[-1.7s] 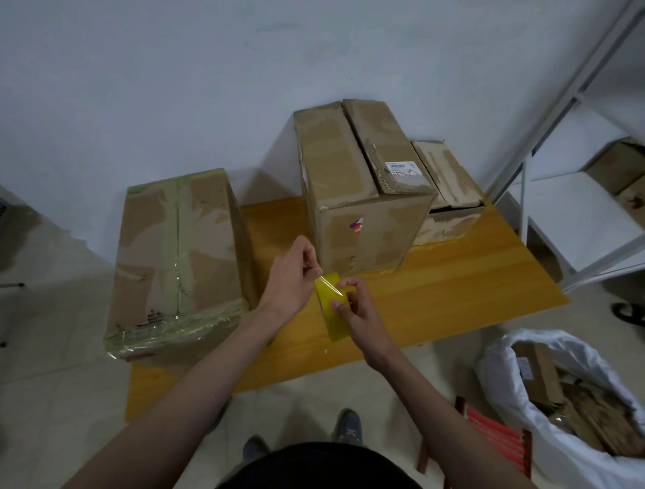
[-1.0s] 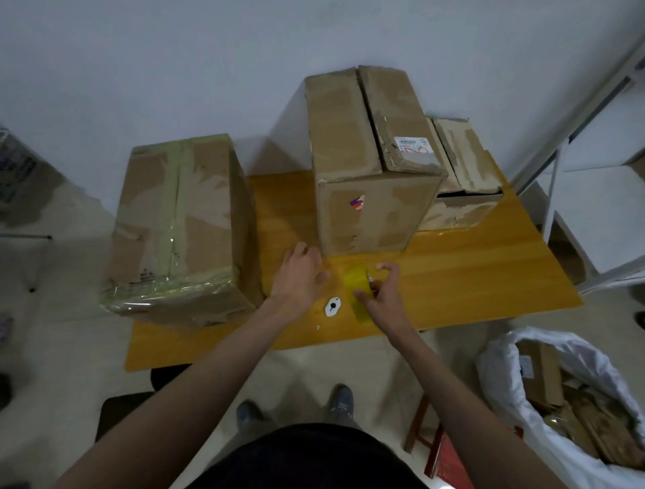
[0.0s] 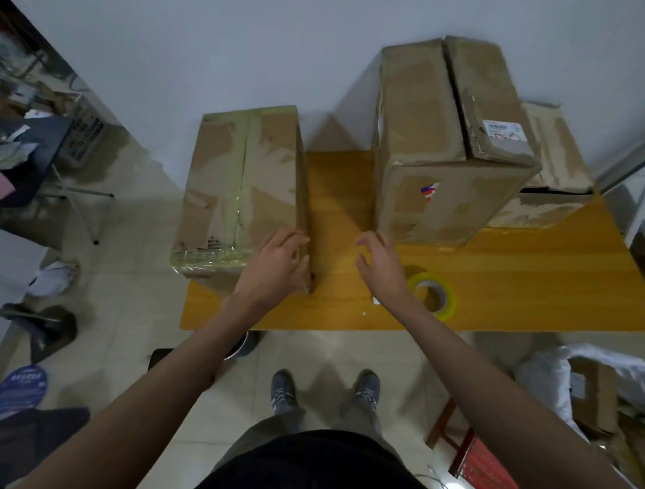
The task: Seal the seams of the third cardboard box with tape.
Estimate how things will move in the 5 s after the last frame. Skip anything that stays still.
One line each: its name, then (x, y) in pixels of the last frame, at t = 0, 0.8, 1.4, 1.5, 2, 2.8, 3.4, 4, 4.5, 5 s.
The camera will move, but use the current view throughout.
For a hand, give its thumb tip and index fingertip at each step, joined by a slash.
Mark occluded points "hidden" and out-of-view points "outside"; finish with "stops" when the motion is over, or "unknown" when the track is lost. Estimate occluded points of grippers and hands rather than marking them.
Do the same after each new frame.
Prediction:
left hand: (305, 256)/(307, 242) (186, 271)/(194, 248) (196, 272)/(191, 259) (205, 273)/(204, 257) (230, 266)/(223, 258) (180, 270)/(177, 255) (175, 274)/(174, 265) (173, 274)/(183, 256) (155, 256)/(192, 243) (179, 275)/(186, 252)
right hand: (363, 258)/(358, 246) (273, 265)/(268, 245) (262, 263)/(266, 256) (245, 266)/(253, 255) (230, 262)/(237, 263) (281, 255)/(280, 250) (296, 259)/(285, 252) (306, 259)/(290, 254) (304, 254)/(289, 251) (285, 259)/(289, 253)

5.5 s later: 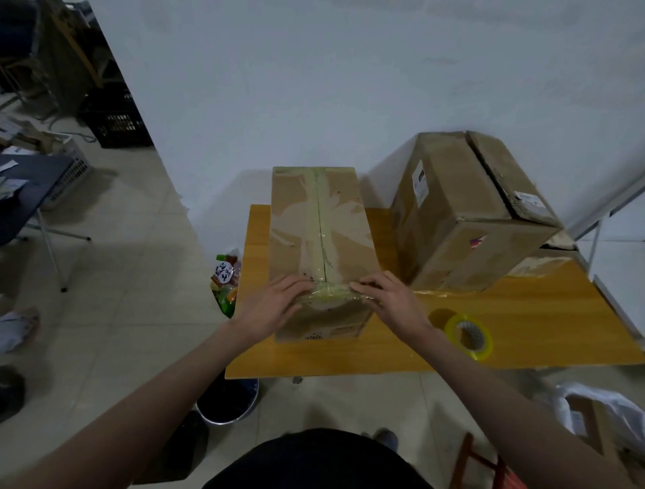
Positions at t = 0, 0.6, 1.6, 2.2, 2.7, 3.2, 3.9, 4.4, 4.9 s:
taped cardboard box with green logo: (321, 251) (322, 248) (323, 237) (321, 242) (320, 245) (325, 246) (338, 215) (339, 211) (338, 204)
left hand: (301, 302)/(309, 286) (302, 300)/(318, 279) (328, 234)/(321, 215) (325, 210)/(313, 168) (298, 176)/(278, 155) (305, 162)/(285, 152) (314, 205)/(296, 183) (319, 175)/(293, 154) (320, 151)/(296, 133)
right hand: (364, 301)/(353, 283) (373, 296)/(370, 282) (330, 230)/(327, 214) (324, 187)/(324, 170) (344, 174)/(354, 159) (348, 160)/(359, 153) (384, 209)/(397, 216) (372, 172)/(383, 158) (361, 149)/(373, 135)

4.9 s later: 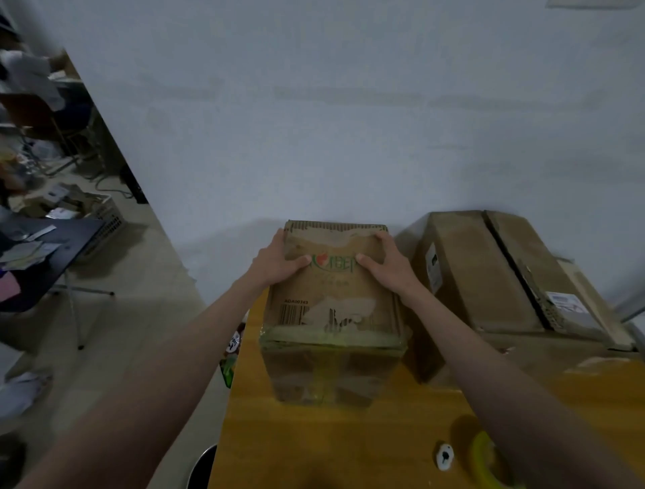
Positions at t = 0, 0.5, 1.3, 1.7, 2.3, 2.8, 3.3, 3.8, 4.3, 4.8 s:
taped cardboard box with green logo: (333, 311) (344, 323) (326, 385) (324, 397) (326, 400) (326, 399) (329, 394) (325, 405) (322, 412) (317, 411)
left hand: (312, 254)/(290, 230) (314, 309)/(269, 243) (287, 479)/(258, 404) (276, 385)/(278, 385) (308, 457)/(303, 377) (322, 436)/(291, 369) (328, 427)/(295, 360) (252, 371)/(253, 343) (294, 396)/(299, 348) (246, 453)/(280, 398)
right hand: (358, 252)/(373, 232) (378, 304)/(424, 256) (366, 471)/(382, 432) (385, 400)/(376, 400) (330, 467)/(328, 414) outside/(327, 409) (349, 428)/(358, 405) (417, 407)/(421, 378) (346, 427)/(353, 366) (397, 415)/(384, 382)

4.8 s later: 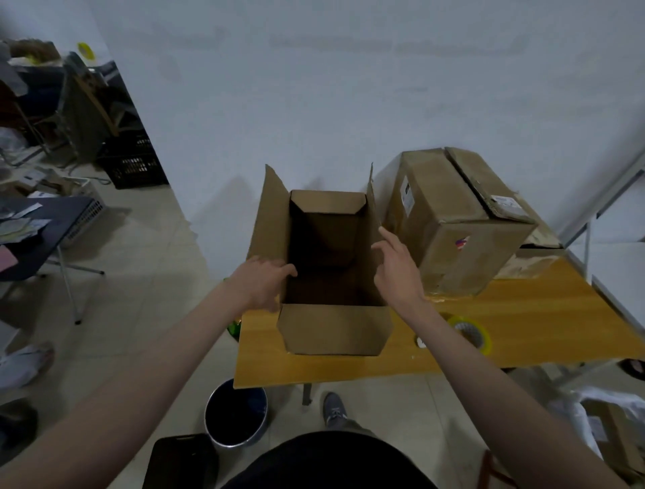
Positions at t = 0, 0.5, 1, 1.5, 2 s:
taped cardboard box with green logo: (326, 270) (329, 273) (330, 268) (351, 252) (375, 227)
left hand: (276, 304)/(297, 268) (307, 280)/(295, 237) (332, 303)/(322, 243) (333, 291)/(329, 251) (363, 259)/(350, 226)
right hand: (384, 265)/(374, 245) (408, 263)/(397, 236) (340, 301)/(352, 266) (381, 290)/(377, 259) (402, 260)/(398, 227)

